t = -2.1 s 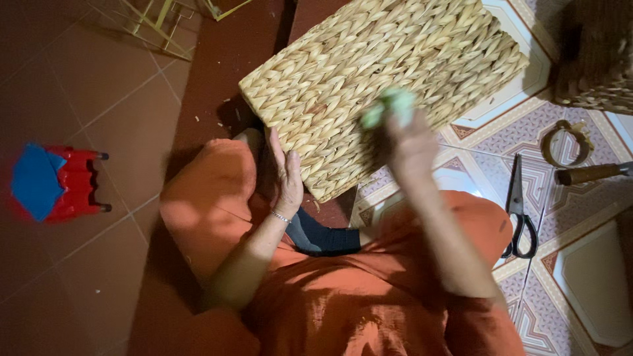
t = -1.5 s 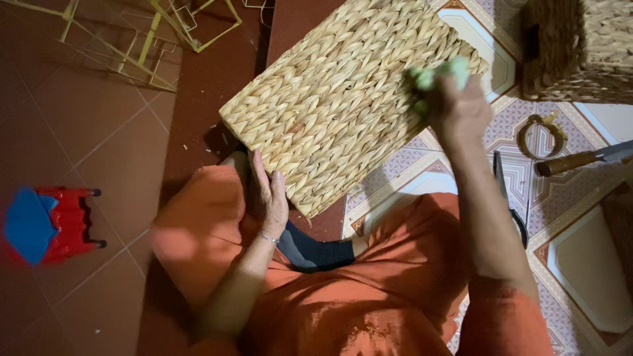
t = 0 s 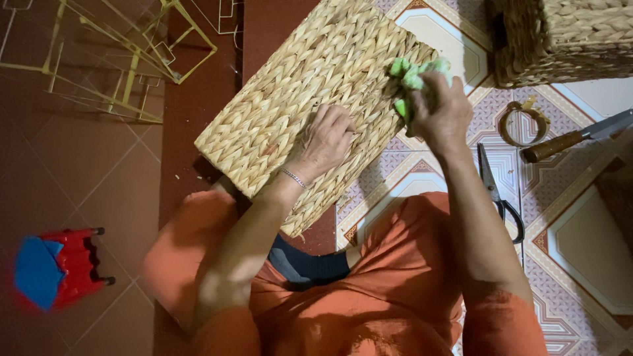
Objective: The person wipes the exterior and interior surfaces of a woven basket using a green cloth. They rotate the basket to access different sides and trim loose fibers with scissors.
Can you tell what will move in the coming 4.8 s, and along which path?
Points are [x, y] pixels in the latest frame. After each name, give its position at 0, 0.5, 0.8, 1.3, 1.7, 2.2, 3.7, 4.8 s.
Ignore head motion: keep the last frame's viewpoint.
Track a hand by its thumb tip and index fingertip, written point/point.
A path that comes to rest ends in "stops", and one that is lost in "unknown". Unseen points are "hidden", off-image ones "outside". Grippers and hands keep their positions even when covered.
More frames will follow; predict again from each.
green cloth: [417, 81] [437, 64] [457, 55] [346, 150] [372, 128] [439, 76] [290, 154] [254, 239]
left hand: [347, 132]/[348, 129] [348, 126]/[348, 126] [350, 125]/[351, 122] [290, 205]/[275, 179] [315, 234]/[276, 197] [308, 230]/[248, 202] [191, 150]/[194, 136] [191, 148]/[194, 136]
right hand: [416, 94]/[424, 74] [425, 78]/[440, 57] [444, 63]/[459, 40] [349, 173]/[358, 153] [384, 141]/[375, 125] [441, 66]/[442, 58] [293, 174]/[292, 156] [272, 252]/[250, 243]

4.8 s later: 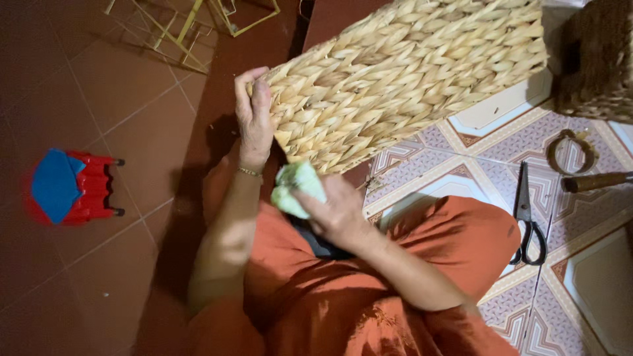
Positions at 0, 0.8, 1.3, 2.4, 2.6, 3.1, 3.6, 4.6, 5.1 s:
large woven rectangular basket: [401, 79] [387, 86] [395, 78] [389, 80] [404, 74] [403, 75] [403, 73] [401, 79] [406, 68]
green cloth: [298, 189] [525, 88] [428, 105] outside [402, 61] [448, 40] [461, 51] [499, 66] [322, 155]
left hand: [260, 84]/[263, 74] [250, 85]/[257, 73] [257, 83]/[262, 70] [270, 98]/[271, 79] [265, 98]/[271, 79] [274, 102]/[277, 86] [270, 98]/[275, 83] [268, 97]/[271, 82] [261, 90]/[267, 75]
right hand: [310, 208]/[295, 191] [531, 97]/[552, 76] [417, 131]/[426, 117] [490, 20]/outside [398, 91]/[404, 55] [442, 63]/[444, 40] [448, 85]/[460, 40] [473, 81]/[488, 65] [330, 192]/[321, 160]

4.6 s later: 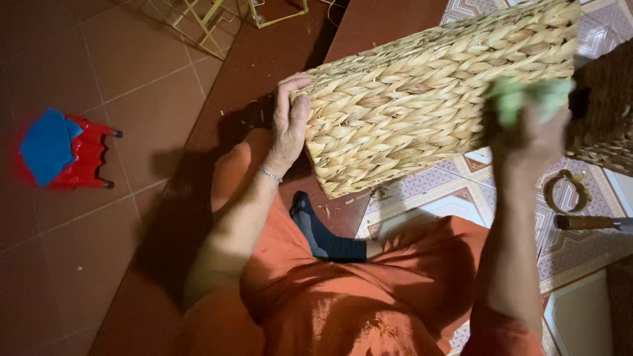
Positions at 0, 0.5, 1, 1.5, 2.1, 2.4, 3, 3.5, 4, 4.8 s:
green cloth: [526, 99] [344, 161] [476, 122] [436, 133] [587, 101] [589, 38] [332, 138] [547, 76] [420, 105] [554, 101]
left hand: [302, 97]/[306, 82] [296, 89]/[301, 75] [299, 89]/[304, 74] [296, 84]/[302, 69] [327, 113]/[317, 88] [333, 123]/[327, 97] [305, 119]/[317, 98] [319, 118]/[325, 102] [307, 110]/[314, 92] [306, 107]/[314, 90]
right hand: [498, 109]/[516, 97] [346, 198]/[345, 165] [472, 133]/[476, 115] [424, 167]/[437, 138] [558, 117]/[584, 95] [550, 60]/[582, 35] [335, 174]/[336, 160] [528, 80]/[543, 67] [405, 137]/[417, 107] [535, 116]/[551, 95]

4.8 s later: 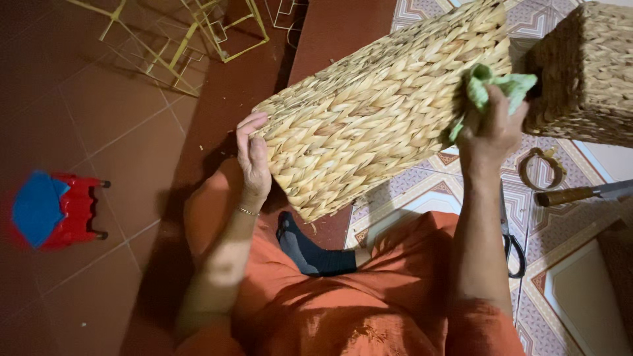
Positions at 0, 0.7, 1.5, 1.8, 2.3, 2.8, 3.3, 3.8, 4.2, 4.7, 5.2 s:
large woven rectangular basket: [384, 111] [385, 109] [384, 137] [393, 136] [402, 123] [392, 132] [399, 128] [402, 132] [408, 136] [399, 123] [428, 122]
green cloth: [493, 93] [326, 182] [538, 99] [549, 107] [545, 149] [478, 128] [315, 195] [495, 154] [404, 233] [511, 146] [581, 37]
left hand: [255, 138]/[262, 120] [250, 131]/[258, 114] [266, 176]/[269, 148] [300, 196]/[298, 167] [285, 171]/[288, 157] [293, 181]/[304, 167] [299, 184]/[322, 183] [274, 156]/[278, 150] [273, 109]/[292, 103] [297, 123]/[290, 106] [329, 115]/[291, 72]
right hand: [480, 109]/[487, 88] [335, 201]/[325, 184] [531, 100]/[549, 85] [542, 107]/[575, 90] [539, 144]/[563, 132] [466, 144]/[482, 131] [325, 221]/[309, 208] [489, 166]/[496, 152] [413, 227]/[430, 216] [490, 156]/[517, 139] [576, 66]/[610, 33]

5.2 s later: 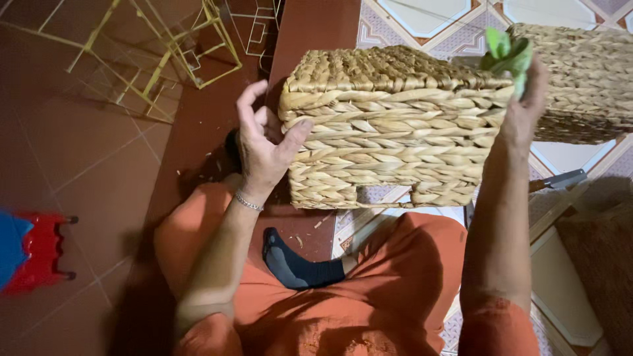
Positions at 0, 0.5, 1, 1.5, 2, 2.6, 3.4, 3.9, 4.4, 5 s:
large woven rectangular basket: [394, 131] [405, 121] [421, 96] [422, 89] [421, 88] [417, 85] [414, 76] [408, 82] [418, 76] [407, 90]
green cloth: [507, 57] [530, 70] [462, 38] [417, 46] [419, 36] [491, 32] [363, 73] [471, 54] [336, 130] [532, 77]
left hand: [307, 126]/[272, 92] [322, 94]/[300, 62] [336, 40]/[338, 34] [330, 38]/[337, 29] [322, 30]/[334, 31] [322, 24]/[333, 25] [307, 20]/[324, 26] [306, 17]/[326, 24] [312, 23]/[324, 25] [324, 31]/[321, 26]
right hand: [508, 80]/[529, 53] [514, 100]/[587, 66] [453, 59]/[460, 19] [413, 77]/[408, 49] [403, 68]/[421, 14] [475, 34]/[498, 5] [354, 101]/[359, 66] [462, 60]/[479, 39] [330, 162]/[333, 134] [551, 64]/[565, 49]

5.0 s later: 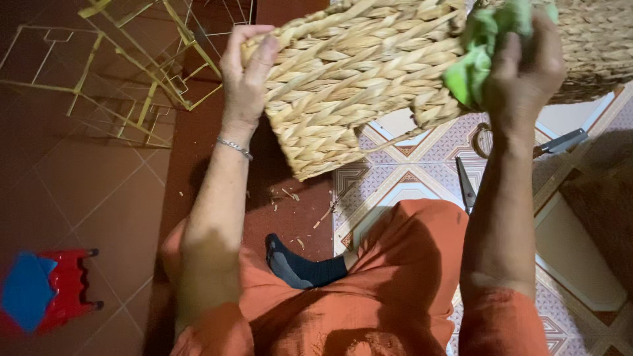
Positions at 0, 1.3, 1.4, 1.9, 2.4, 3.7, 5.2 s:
large woven rectangular basket: [366, 84] [368, 68] [367, 67] [369, 70] [371, 91] [364, 93] [375, 90]
green cloth: [490, 49] [482, 103] [480, 103] [482, 110] [496, 93] [483, 99] [466, 146]
black-handled scissors: [468, 196] [468, 196] [468, 196] [468, 196] [468, 196] [468, 196] [480, 209]
left hand: [273, 43]/[272, 38] [360, 100]/[358, 87] [358, 93]/[353, 88] [375, 129]/[379, 76] [375, 147]/[375, 114] [442, 56]/[449, 50] [455, 41]/[452, 41]
right hand: [505, 33]/[517, 15] [480, 101]/[480, 92] [478, 102]/[479, 93] [478, 111]/[482, 98] [472, 101]/[498, 76] [456, 107]/[487, 85] [477, 219]/[487, 215]

